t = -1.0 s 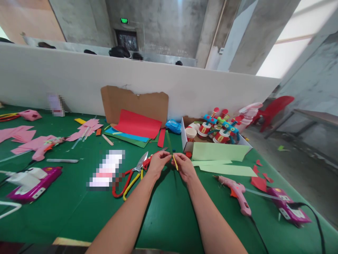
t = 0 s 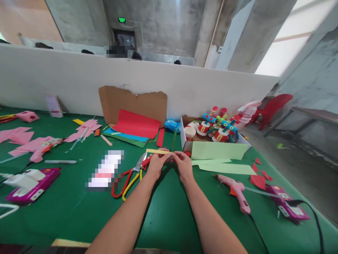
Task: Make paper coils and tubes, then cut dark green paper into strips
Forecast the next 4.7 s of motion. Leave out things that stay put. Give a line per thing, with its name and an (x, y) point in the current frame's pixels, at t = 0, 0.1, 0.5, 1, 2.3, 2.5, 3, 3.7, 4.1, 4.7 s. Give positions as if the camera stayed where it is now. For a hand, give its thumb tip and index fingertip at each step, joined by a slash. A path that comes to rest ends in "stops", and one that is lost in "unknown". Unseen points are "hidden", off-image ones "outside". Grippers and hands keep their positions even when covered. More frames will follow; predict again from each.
yellow paper strip: (158, 152) (157, 152) (160, 149) (159, 150) (161, 146) (164, 147) (166, 148) stops
dark green paper strip: (174, 140) (174, 141) (176, 143) (176, 143) (181, 145) (186, 148) (189, 147) stops
left hand: (173, 153)/(169, 152) (172, 153)/(168, 153) (171, 153)/(169, 154) (171, 152)/(170, 154) (174, 154)/(171, 155) (175, 156)/(172, 157) (176, 158)/(173, 159) stops
right hand: (171, 153)/(173, 153) (170, 154)/(172, 154) (170, 153)/(172, 153) (170, 153)/(172, 153) (172, 152)/(174, 155) (179, 148)/(180, 156) (195, 145)/(192, 147) (200, 144)/(193, 146) (193, 146)/(194, 147) (194, 146)/(195, 148)

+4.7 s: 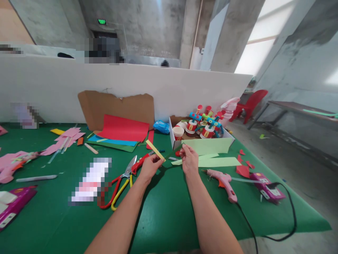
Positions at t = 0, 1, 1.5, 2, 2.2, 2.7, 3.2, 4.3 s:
yellow paper strip: (156, 150) (154, 149) (151, 148) (155, 142) (155, 142) (157, 142) (158, 142) (163, 142)
dark green paper strip: (178, 145) (179, 145) (171, 145) (174, 148) (174, 148) (176, 152) (155, 164) (148, 154)
right hand: (182, 144)/(183, 146) (188, 141)/(187, 143) (160, 155)/(163, 156) stops

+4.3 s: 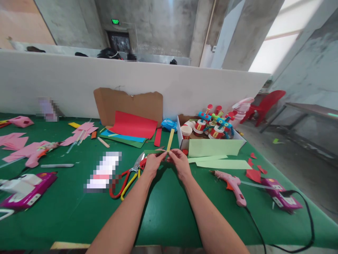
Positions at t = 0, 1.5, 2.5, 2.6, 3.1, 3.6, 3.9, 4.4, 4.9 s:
yellow paper strip: (171, 140) (180, 147) (180, 153) (180, 152) (180, 153) (159, 158) (160, 159) (156, 151) (157, 152)
dark green paper strip: (156, 151) (162, 143) (166, 141) (166, 141) (166, 141) (168, 141) (168, 141) (170, 139) (172, 142)

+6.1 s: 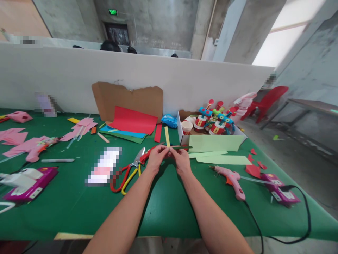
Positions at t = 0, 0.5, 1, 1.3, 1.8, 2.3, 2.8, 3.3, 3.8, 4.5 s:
yellow paper strip: (167, 137) (168, 138) (166, 137) (168, 137) (167, 137) (169, 136) (171, 138) (171, 138) (173, 139) (174, 138)
dark green paper strip: (181, 147) (181, 147) (181, 146) (179, 149) (159, 150) (157, 146) (158, 145) stops

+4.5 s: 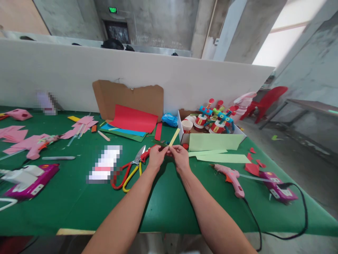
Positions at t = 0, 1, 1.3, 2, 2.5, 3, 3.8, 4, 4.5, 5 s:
yellow paper strip: (174, 137) (176, 137) (176, 139) (180, 141) (178, 143) (182, 143) (181, 145) (179, 141) (180, 145) (165, 149)
dark green paper strip: (160, 143) (161, 141) (161, 141) (163, 139) (161, 139) (168, 136) (167, 136) (165, 134) (168, 135) (168, 136)

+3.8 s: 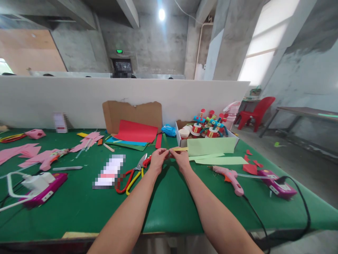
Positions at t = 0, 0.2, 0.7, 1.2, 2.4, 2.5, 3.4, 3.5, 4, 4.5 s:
yellow paper strip: (179, 149) (176, 145) (178, 149) (165, 153) (159, 148) stops

